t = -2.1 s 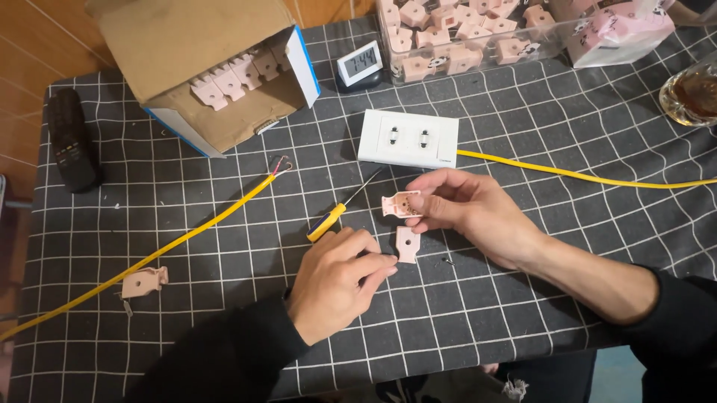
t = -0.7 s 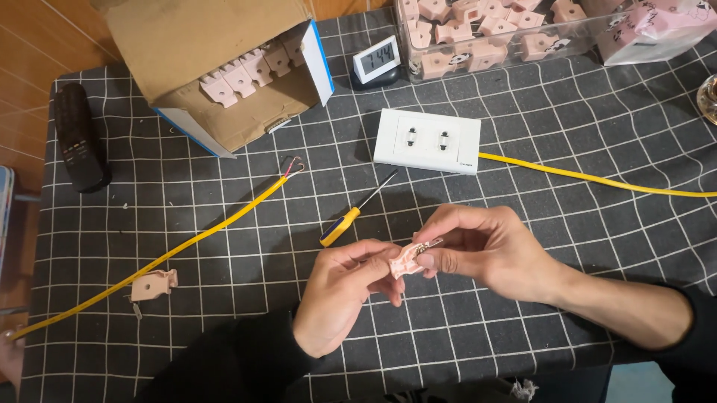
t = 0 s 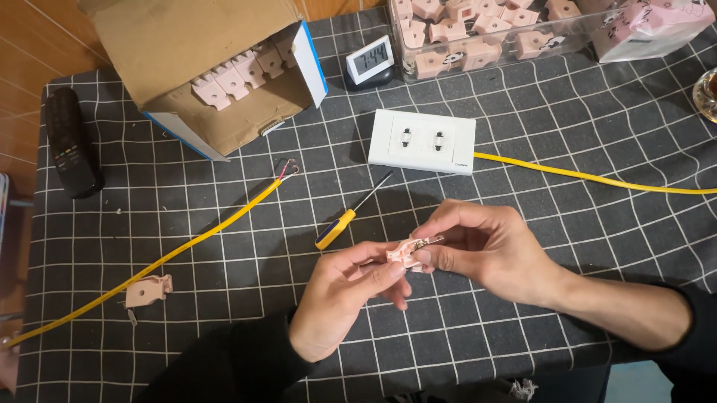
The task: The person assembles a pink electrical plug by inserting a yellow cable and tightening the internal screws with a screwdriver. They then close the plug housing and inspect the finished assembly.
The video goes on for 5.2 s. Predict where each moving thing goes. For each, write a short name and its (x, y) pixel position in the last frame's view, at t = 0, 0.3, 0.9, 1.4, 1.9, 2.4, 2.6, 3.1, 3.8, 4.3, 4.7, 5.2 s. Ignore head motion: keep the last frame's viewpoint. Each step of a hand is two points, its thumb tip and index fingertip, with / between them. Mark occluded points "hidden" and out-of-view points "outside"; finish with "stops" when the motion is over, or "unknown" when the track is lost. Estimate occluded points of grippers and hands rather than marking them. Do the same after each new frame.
pink plug body with metal prongs: (408, 252) (406, 258) (406, 258) (377, 234) (375, 234) hidden hidden hidden hidden hidden (401, 253) (401, 253)
pink plug cover: (420, 253) (420, 253) (420, 253) (420, 253) (421, 257) (402, 274) (403, 277) (403, 275) (405, 271) (398, 262) stops
left hand: (399, 267)/(414, 250) (394, 255)/(414, 255) (401, 262)/(415, 263) (371, 240)/(385, 235) (371, 235)/(380, 237) (391, 260)/(408, 259) (397, 265)/(414, 263) (393, 266)/(411, 265) (394, 277)/(415, 274) (398, 266)/(408, 260) (396, 265)/(408, 257) (398, 275)/(406, 256)
right hand: (423, 261)/(412, 239) (419, 266)/(405, 246) (416, 271)/(406, 249) (441, 270)/(411, 228) (430, 274)/(421, 251) (411, 295)/(398, 258) (411, 298)/(399, 259) (413, 314)/(395, 256) (417, 295)/(401, 257) (413, 294)/(395, 246) (416, 278)/(406, 241) (419, 277)/(412, 246)

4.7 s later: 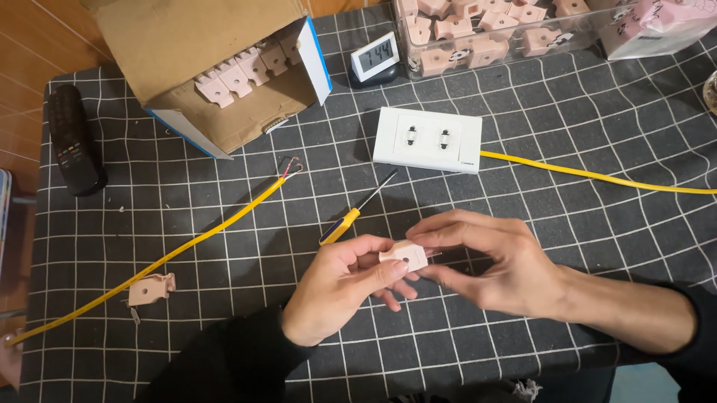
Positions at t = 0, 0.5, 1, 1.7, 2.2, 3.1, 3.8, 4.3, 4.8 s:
pink plug body with metal prongs: (408, 253) (407, 253) (388, 233) (394, 241) (405, 252) (416, 262) (414, 259) (338, 182) (358, 194)
pink plug cover: (404, 259) (406, 261) (386, 241) (393, 249) (410, 258) (415, 267) (413, 266) (336, 185) (355, 197)
yellow and blue screwdriver: (352, 215) (352, 215) (352, 215) (352, 215) (352, 215) (352, 215) (352, 215) (352, 215) (417, 286)
small metal screw: hidden hidden (469, 272) (441, 267) (415, 262) (416, 266) (414, 266) (336, 186) (355, 199)
left hand: (403, 266)/(414, 257) (405, 275)/(412, 256) (382, 250)/(393, 240) (390, 254)/(403, 248) (406, 269)/(423, 263) (411, 273)/(427, 265) (408, 275)/(426, 262) (329, 194)/(342, 196) (348, 208)/(359, 197)
right hand: (423, 279)/(413, 241) (426, 278)/(419, 246) (487, 282)/(460, 255) (452, 286)/(459, 284) (434, 284)/(421, 278) (425, 293)/(412, 253) (433, 260)/(412, 248) (411, 273)/(385, 241) (472, 272)/(415, 270)

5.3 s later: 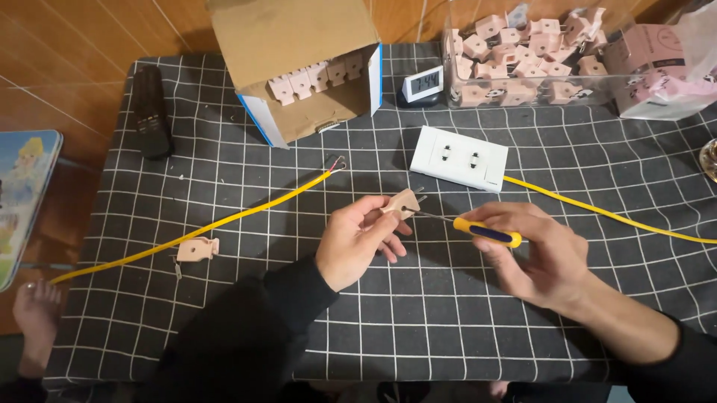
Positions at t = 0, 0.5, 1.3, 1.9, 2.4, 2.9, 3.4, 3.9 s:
yellow and blue screwdriver: (468, 226) (462, 234) (461, 233) (458, 243) (466, 239) (463, 238) stops
left hand: (396, 216)/(407, 205) (395, 215)/(404, 203) (394, 216)/(397, 204) (396, 221)/(398, 206) (396, 218)/(400, 206) (397, 221)/(399, 208) (390, 220)/(389, 203) (390, 216)/(387, 203)
right hand: (479, 242)/(494, 225) (467, 250)/(485, 233) (467, 245)/(481, 234) (459, 253)/(484, 263) (475, 243)/(488, 256) (465, 248)/(485, 247) (462, 249)/(498, 248) (447, 253)/(506, 262)

